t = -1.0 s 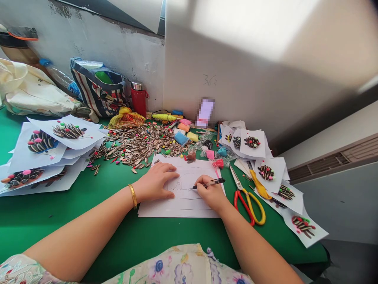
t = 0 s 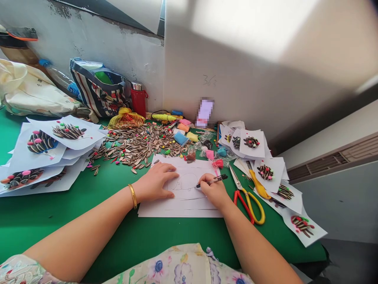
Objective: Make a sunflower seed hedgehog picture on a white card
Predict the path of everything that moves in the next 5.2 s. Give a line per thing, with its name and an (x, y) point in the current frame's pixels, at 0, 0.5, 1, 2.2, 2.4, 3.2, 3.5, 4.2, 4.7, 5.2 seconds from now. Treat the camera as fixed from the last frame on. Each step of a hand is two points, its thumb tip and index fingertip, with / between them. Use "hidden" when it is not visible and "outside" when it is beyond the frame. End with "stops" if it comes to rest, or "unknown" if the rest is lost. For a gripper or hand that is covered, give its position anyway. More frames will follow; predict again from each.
black pen: (212, 181) (212, 181) (212, 180) (204, 186) (199, 184) (197, 183) (198, 183) (199, 183) stops
right hand: (202, 184)/(199, 185) (203, 184)/(200, 185) (203, 183)/(201, 185) (192, 182)/(187, 178) (188, 182)/(184, 181) (187, 182)/(183, 180) (188, 182)/(183, 180) (189, 181)/(184, 178) stops

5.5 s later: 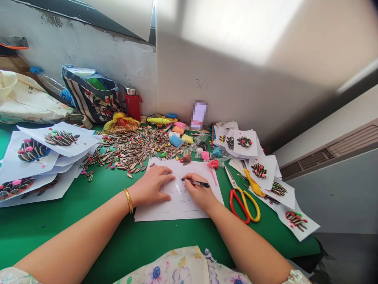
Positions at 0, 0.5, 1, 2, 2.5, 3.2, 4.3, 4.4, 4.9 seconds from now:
black pen: (196, 183) (198, 183) (198, 181) (201, 181) (202, 180) (202, 180) (205, 179) stops
right hand: (187, 181)/(182, 180) (188, 181)/(183, 180) (189, 180)/(184, 178) (191, 179)/(187, 178) (192, 178)/(188, 177) stops

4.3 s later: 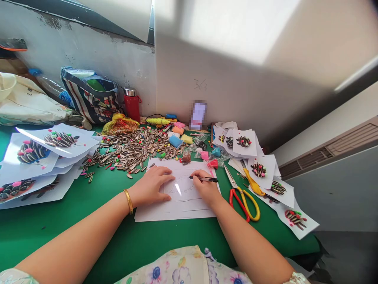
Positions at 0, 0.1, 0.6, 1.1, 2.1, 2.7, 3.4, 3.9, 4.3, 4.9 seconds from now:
black pen: (204, 179) (205, 178) (205, 180) (197, 186) (200, 183) (198, 188) stops
right hand: (195, 177)/(191, 177) (196, 176)/(192, 176) (195, 178)/(191, 178) (187, 185)/(182, 184) (190, 182)/(185, 181) (188, 187)/(183, 187) (188, 185)/(183, 185) (190, 184)/(185, 184) (188, 188)/(183, 189) (188, 187)/(183, 188)

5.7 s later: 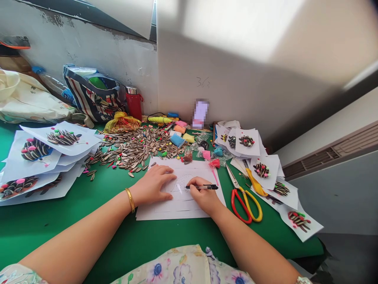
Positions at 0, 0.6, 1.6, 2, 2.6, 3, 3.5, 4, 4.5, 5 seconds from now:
right hand: (192, 186)/(187, 187) (191, 188)/(186, 189) (194, 185)/(189, 186) (194, 183)/(190, 184) (193, 182)/(188, 182) (193, 181)/(189, 180) (195, 180)/(191, 179) (195, 181)/(192, 182) (196, 183)/(192, 184) (196, 185)/(192, 187)

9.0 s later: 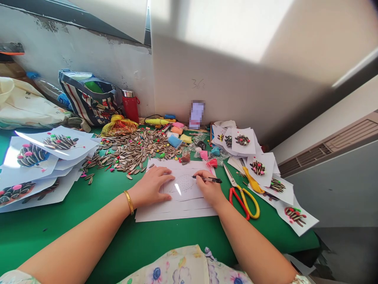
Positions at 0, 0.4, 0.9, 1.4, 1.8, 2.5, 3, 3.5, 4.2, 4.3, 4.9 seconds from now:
right hand: (197, 177)/(194, 177) (197, 179)/(193, 180) (197, 180)/(193, 182) (198, 182)/(194, 184) (198, 183)/(194, 185) (199, 181)/(195, 182) (199, 180)/(195, 181) (199, 178)/(195, 178) (200, 181)/(196, 183) stops

